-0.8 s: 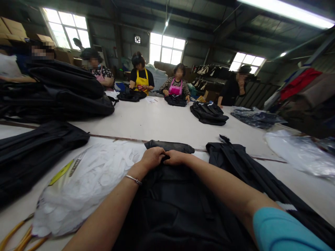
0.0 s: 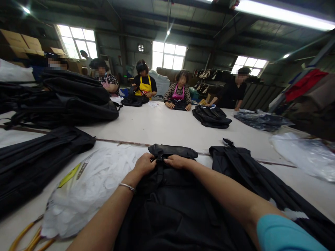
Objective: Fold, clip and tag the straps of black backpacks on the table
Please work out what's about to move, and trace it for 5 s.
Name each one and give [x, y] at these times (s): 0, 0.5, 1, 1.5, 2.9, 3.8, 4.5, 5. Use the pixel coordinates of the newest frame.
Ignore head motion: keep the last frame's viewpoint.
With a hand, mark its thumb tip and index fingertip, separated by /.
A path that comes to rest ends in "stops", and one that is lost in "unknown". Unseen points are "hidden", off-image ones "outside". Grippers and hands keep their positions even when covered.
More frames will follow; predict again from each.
black backpack: [175, 201] [178, 202] [180, 186] [180, 182] [178, 200] [178, 199] [181, 198] [177, 199]
left hand: [156, 160]/[155, 159] [155, 163]/[152, 161] [153, 160]/[154, 163] [153, 160]/[154, 162] [157, 158]/[156, 162] [155, 161]/[155, 162] [159, 158]/[158, 161] [155, 167]/[154, 165]
right hand: [164, 160]/[167, 164] [201, 154]/[199, 157] [197, 162]/[195, 163] [190, 165]/[189, 164] [193, 158]/[192, 159] unknown

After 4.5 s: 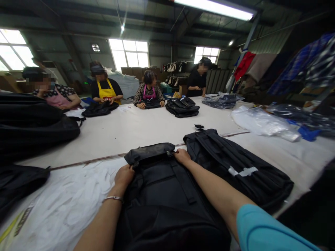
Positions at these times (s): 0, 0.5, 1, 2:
left hand: [133, 166]/[134, 169] [130, 177]/[129, 175] [120, 174]/[122, 179] [122, 174]/[126, 176]

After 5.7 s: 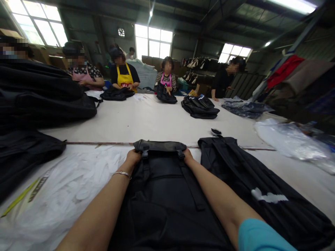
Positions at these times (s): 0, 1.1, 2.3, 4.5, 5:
black backpack: [165, 195] [163, 243] [163, 217] [174, 212] [177, 204]
left hand: [143, 152]/[142, 152] [136, 195]/[137, 184] [140, 164]/[139, 160] [145, 148]/[140, 149] [177, 160]/[183, 151]
right hand: [178, 151]/[177, 149] [146, 207]/[144, 209] outside/[142, 244] outside [209, 207]/[199, 195]

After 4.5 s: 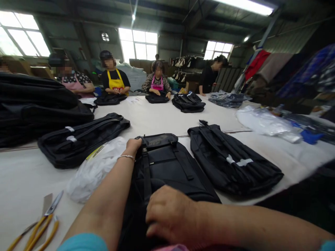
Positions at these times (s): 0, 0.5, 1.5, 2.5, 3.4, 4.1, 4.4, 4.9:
black backpack: [167, 178] [170, 176] [170, 172] [164, 175] [165, 178] [167, 186] [171, 184] [167, 189]
left hand: [141, 140]/[137, 142] [169, 146]/[173, 139] [168, 140]/[168, 141] [142, 151]/[135, 147] [147, 146]/[141, 140] [155, 210]/[153, 201] [157, 208]/[145, 211] [141, 247]/[145, 237]
right hand: [147, 233]/[149, 223] [192, 171]/[186, 166] [186, 179]/[185, 179] [173, 140]/[178, 142] [173, 145]/[172, 143] [212, 203]/[209, 191] [208, 182]/[215, 185] [206, 196]/[205, 190]

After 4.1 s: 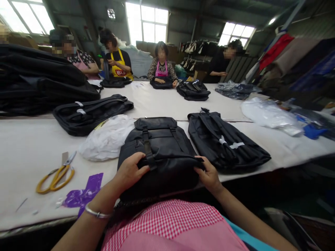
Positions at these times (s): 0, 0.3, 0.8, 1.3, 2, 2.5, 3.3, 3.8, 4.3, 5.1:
left hand: [148, 165]/[147, 159] [149, 160]/[140, 162] [134, 182]/[138, 177] [134, 163]/[133, 160] [132, 178]/[139, 177] [145, 202]/[150, 190] [134, 181]/[138, 181] [131, 188]/[142, 182] [152, 177]/[141, 180] [154, 203]/[163, 183]
right hand: [196, 166]/[195, 159] [196, 150]/[201, 154] [192, 162]/[192, 158] [195, 154]/[190, 151] [163, 175]/[160, 171] [159, 169]/[152, 165] [173, 180]/[159, 171] [196, 174]/[185, 171] [201, 180]/[185, 176] [174, 187]/[165, 170]

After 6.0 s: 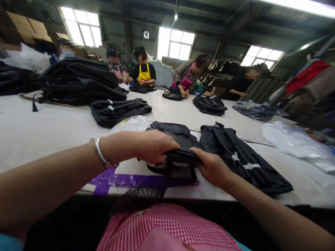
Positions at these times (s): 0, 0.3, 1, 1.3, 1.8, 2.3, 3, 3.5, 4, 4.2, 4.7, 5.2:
black backpack: [173, 145] [177, 132] [167, 148] [171, 153] [173, 153] [174, 153] [181, 116] [175, 144] [178, 143] stops
right hand: [198, 162]/[189, 150] [206, 130]/[199, 123] [185, 167]/[172, 154] [177, 182]/[166, 173] [174, 186]/[165, 177] [180, 185]/[170, 173] [171, 135]/[175, 125] unknown

